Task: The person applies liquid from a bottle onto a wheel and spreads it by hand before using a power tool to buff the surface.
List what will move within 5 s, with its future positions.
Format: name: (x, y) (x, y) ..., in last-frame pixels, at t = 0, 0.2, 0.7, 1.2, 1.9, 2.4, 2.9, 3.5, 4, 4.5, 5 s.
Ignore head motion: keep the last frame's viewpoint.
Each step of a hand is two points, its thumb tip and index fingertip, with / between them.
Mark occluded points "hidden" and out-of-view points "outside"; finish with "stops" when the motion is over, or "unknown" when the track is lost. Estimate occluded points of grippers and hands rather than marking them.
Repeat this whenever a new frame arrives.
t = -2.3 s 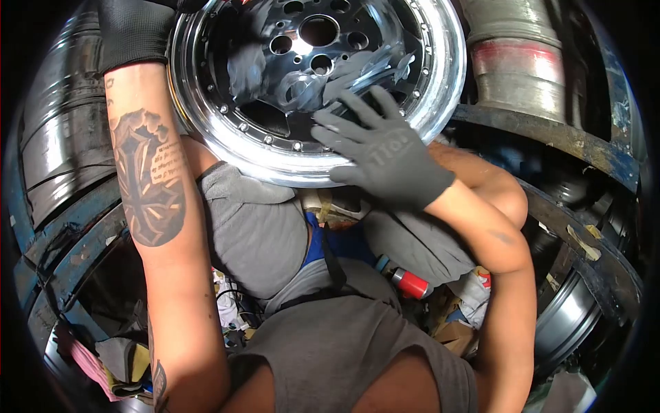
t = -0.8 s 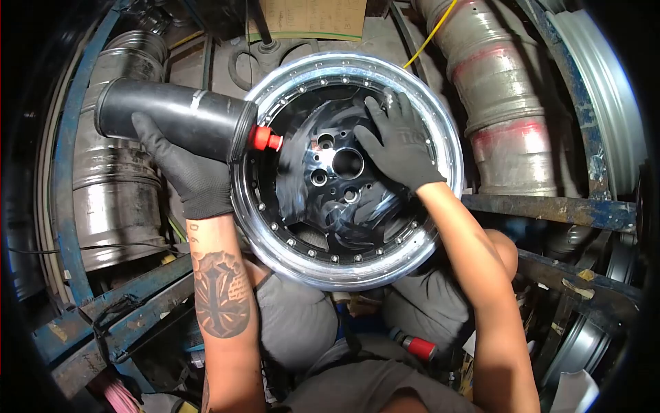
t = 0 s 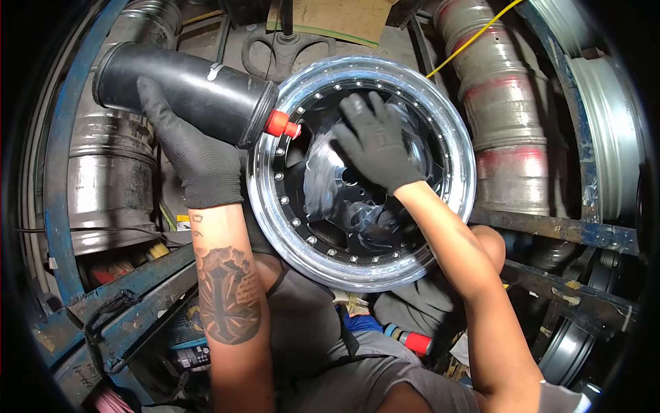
black bottle with red nozzle: (191, 96) (184, 101) (234, 80) (308, 70) (289, 70) (295, 69) (363, 112) (465, 206) (559, 347) outside (220, 394)
left hand: (139, 83)/(170, 69) (133, 89)/(166, 72) (197, 56)/(227, 51) (241, 41)/(274, 39) (249, 39)/(267, 34) (253, 30)/(278, 30) (229, 64)/(264, 53) (258, 116)/(307, 88) (463, 382)/(451, 182) (233, 394)/(261, 344) (187, 349)/(190, 340)
right hand: (336, 135)/(349, 102) (315, 139)/(323, 106) (391, 153)/(408, 124) (397, 171)/(377, 143) (368, 142)/(373, 116) (416, 187)/(413, 155) (418, 188)/(424, 157) (442, 194)/(438, 172) (504, 140)/(478, 134) (452, 279)/(448, 235) (388, 277)/(378, 242)

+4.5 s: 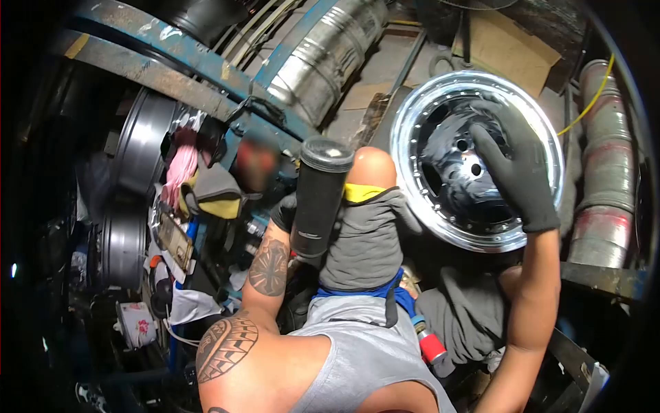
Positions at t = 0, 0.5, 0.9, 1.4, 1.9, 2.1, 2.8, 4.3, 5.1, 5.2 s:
black bottle with red nozzle: (319, 201) (269, 228) (286, 190) stops
red pneumatic polisher with yellow hose: (431, 347) (431, 347) (431, 347) (426, 348) (429, 352) (430, 350) (420, 363) (436, 229) (523, 150) (502, 157)
left hand: (292, 193)/(339, 193) (266, 218)/(272, 220) (277, 183)/(267, 173) (429, 332)/(414, 317) (429, 340)/(411, 322) (428, 336)/(425, 318) (414, 359)/(436, 356) (444, 235)/(440, 196) (493, 195)/(500, 204) (488, 179)/(511, 197)
right hand: (479, 135)/(480, 110) (453, 178)/(455, 150) (462, 170)/(466, 145) (467, 174)/(474, 163) (480, 186)/(487, 174) (478, 182)/(485, 170) (476, 168)/(482, 155) (474, 146)/(464, 121) (515, 147)/(503, 161) (491, 160)/(487, 175)

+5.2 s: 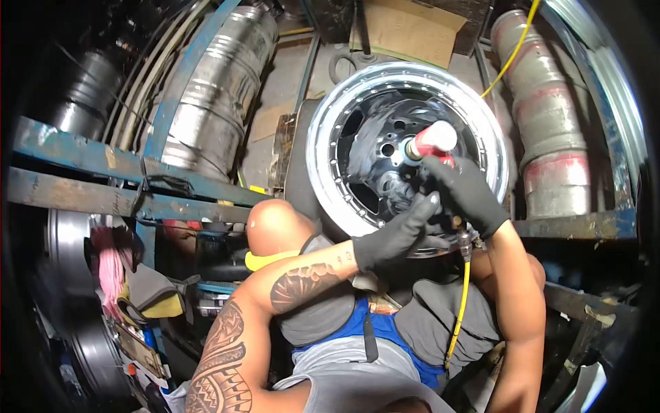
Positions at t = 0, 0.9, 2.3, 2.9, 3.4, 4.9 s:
red pneumatic polisher with yellow hose: (437, 155) (356, 168) (365, 163) (388, 161) (387, 165) (411, 163)
left hand: (431, 191)/(458, 194) (365, 169)/(378, 169) (381, 171)/(401, 177) (396, 167)/(413, 177) (395, 171)/(412, 184) (421, 182)/(435, 192)
right hand: (427, 164)/(426, 180) (341, 183)/(357, 177) (349, 178)/(364, 175) (375, 176)/(389, 177) (373, 179)/(387, 178) (393, 175)/(403, 181)

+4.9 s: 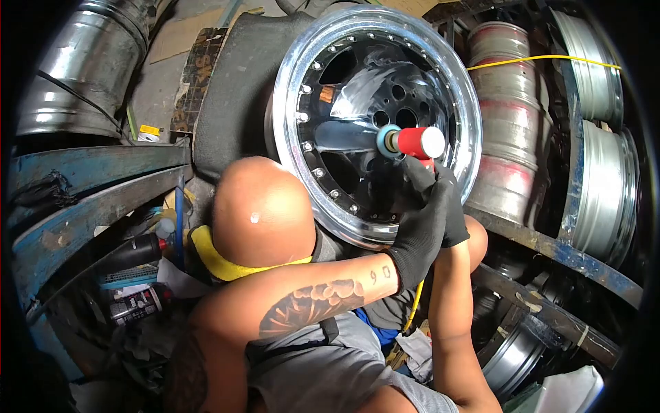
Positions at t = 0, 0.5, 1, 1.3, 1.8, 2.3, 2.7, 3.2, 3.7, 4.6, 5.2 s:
red pneumatic polisher with yellow hose: (425, 156) (379, 152) (423, 166) (405, 157) (356, 128) (405, 119) (386, 114) (368, 97) (419, 107) (376, 102) (423, 165)
left hand: (442, 188)/(437, 192) (410, 183)/(409, 186) (436, 194)/(435, 199) (420, 192)/(413, 193) (395, 154)/(386, 157) (435, 155)/(421, 159) (422, 146)/(411, 154) (416, 137)/(407, 148) (444, 133)/(422, 144) (422, 141)/(412, 156) (441, 195)/(421, 200)
right hand: (406, 166)/(402, 169) (359, 171)/(369, 169) (400, 178)/(404, 175) (384, 171)/(390, 170) (342, 158)/(349, 148) (385, 148)/(391, 145) (367, 145)/(373, 134) (351, 122)/(363, 121) (398, 140)/(401, 130) (359, 130)/(366, 128) (401, 182)/(403, 177)

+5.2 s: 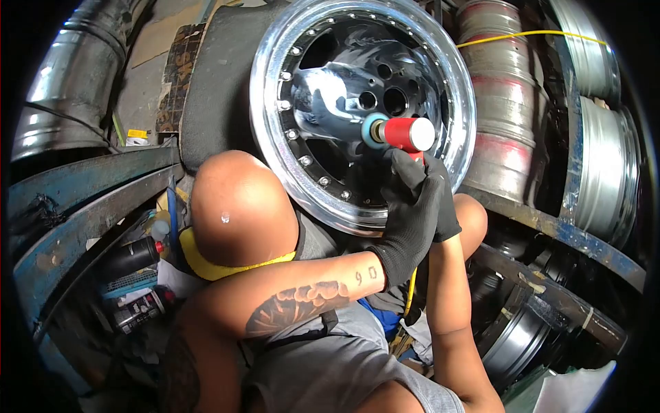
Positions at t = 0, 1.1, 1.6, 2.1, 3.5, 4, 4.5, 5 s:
red pneumatic polisher with yellow hose: (414, 146) (393, 127) (417, 143) (397, 174) (389, 199) (415, 141) (401, 187) (425, 169)
left hand: (434, 176)/(415, 182) (435, 176)/(420, 182) (431, 188)/(424, 193) (424, 202)/(423, 205) (418, 219)/(428, 220) (427, 212)/(436, 216) (433, 213)/(442, 220) (450, 193)/(455, 203)
right hand: (391, 164)/(393, 159) (381, 154)/(382, 140) (398, 158)/(394, 157) (376, 191)/(383, 189) (383, 222)/(385, 202) (401, 160)/(404, 151) (392, 210)/(396, 195) (411, 193)/(413, 181)

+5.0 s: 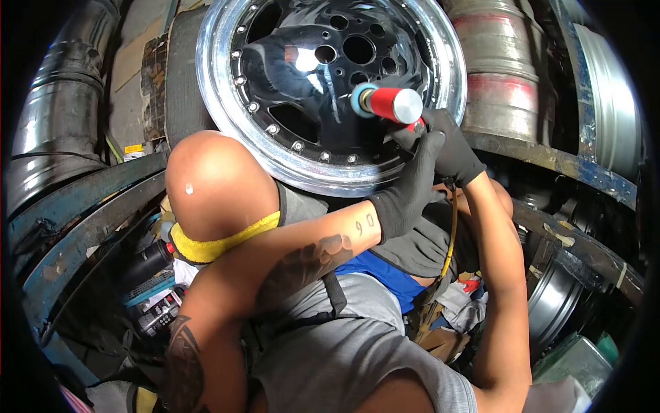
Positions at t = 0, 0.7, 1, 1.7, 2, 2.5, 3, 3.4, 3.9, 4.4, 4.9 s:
red pneumatic polisher with yellow hose: (405, 112) (406, 139) (426, 114) (416, 106) (424, 128) (390, 154) (408, 152) (387, 134) (416, 90) (416, 78) (435, 99)
left hand: (438, 133)/(453, 147) (442, 147)/(465, 162) (457, 131)/(469, 148) (445, 119)/(469, 141) (455, 137)/(476, 167) (427, 148)/(462, 164) (442, 151)/(476, 173) (421, 141)/(458, 172) (458, 167)/(433, 165) (449, 135)/(414, 138) (444, 171)/(430, 147)
right hand: (394, 140)/(396, 128) (411, 162)/(395, 140) (420, 141)/(418, 125) (412, 131)/(408, 113) (425, 151)/(420, 135) (411, 167)/(403, 151) (423, 170)/(405, 148) (387, 159)/(390, 143) (400, 104)/(401, 110) (404, 93)/(402, 104) (427, 99)/(408, 122)

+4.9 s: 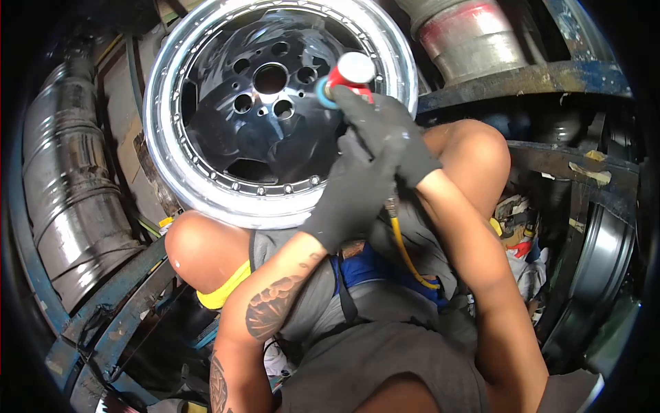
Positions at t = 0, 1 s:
red pneumatic polisher with yellow hose: (356, 86) (396, 82)
left hand: (399, 158)/(383, 135) (431, 134)/(395, 137)
right hand: (335, 96)/(349, 121) (378, 81)/(365, 109)

